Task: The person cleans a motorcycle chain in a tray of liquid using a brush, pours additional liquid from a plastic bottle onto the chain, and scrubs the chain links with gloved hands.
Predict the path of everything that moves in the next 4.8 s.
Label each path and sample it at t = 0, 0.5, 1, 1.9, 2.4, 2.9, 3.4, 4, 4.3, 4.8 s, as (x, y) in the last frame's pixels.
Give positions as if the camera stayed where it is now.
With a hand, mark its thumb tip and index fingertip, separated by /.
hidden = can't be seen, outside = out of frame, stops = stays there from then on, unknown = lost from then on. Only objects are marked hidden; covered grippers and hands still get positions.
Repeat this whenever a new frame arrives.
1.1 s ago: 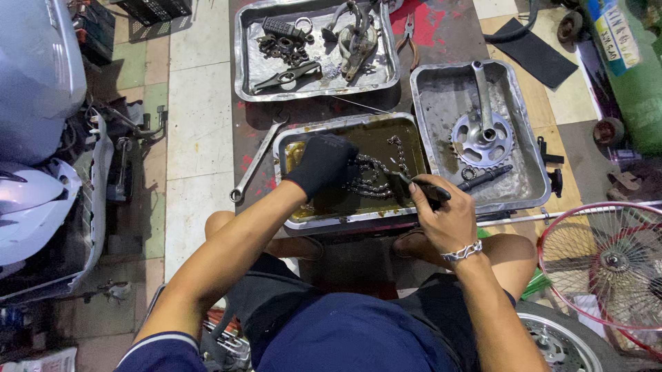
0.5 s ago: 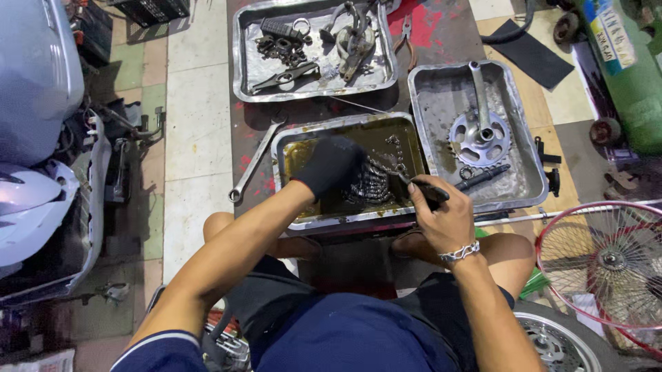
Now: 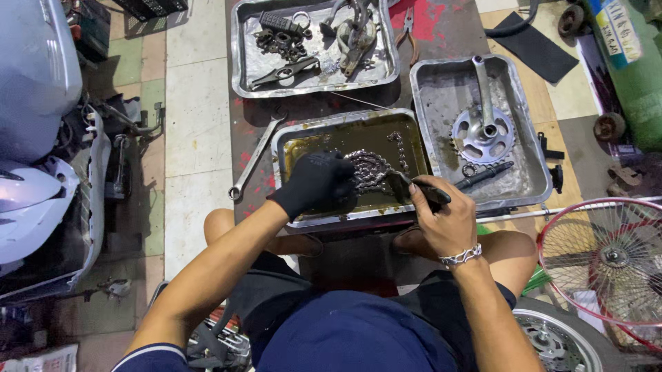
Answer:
metal roller chain: (369, 169) (380, 172) (365, 172) (372, 166) (367, 170) (390, 165) (394, 159) (384, 168) stops
black-handled cleaning brush: (417, 188) (425, 191) (405, 180) (399, 177) (398, 178) (437, 187) (444, 188) stops
left hand: (344, 181)/(346, 174) (360, 176)/(361, 167) (342, 183)/(338, 173) (352, 201)/(361, 171) (347, 198)/(346, 181) (373, 182)/(381, 165) (378, 161)/(383, 159) (375, 155)/(376, 153) (371, 161)/(365, 155) (370, 156)/(365, 156)
right hand: (413, 186)/(420, 178) (420, 186)/(427, 180) (397, 177)/(404, 168) (393, 173)/(400, 166) (394, 172)/(400, 165) (432, 181)/(440, 175) (440, 182)/(447, 177) (447, 182)/(454, 177) stops

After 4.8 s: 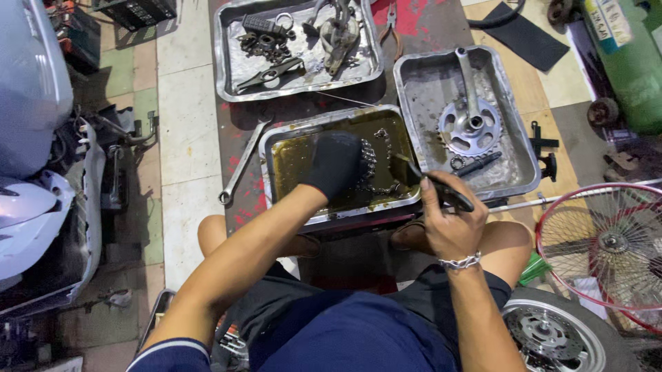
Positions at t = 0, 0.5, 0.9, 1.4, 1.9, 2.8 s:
metal roller chain: (369, 163) (375, 158) (376, 160) (376, 166) (384, 171) (356, 163)
black-handled cleaning brush: (430, 184) (436, 182) (441, 184) (440, 183) (438, 186) (390, 197)
left hand: (357, 154)/(351, 155) (360, 154)/(358, 149) (360, 157)/(362, 153) (363, 166)/(361, 162) (368, 168)/(376, 168) (337, 176)/(333, 166)
right hand: (426, 178)/(434, 172) (432, 177)/(438, 170) (434, 178)/(443, 171) (436, 180)/(443, 172) (434, 181)/(442, 175) (386, 203)/(386, 186)

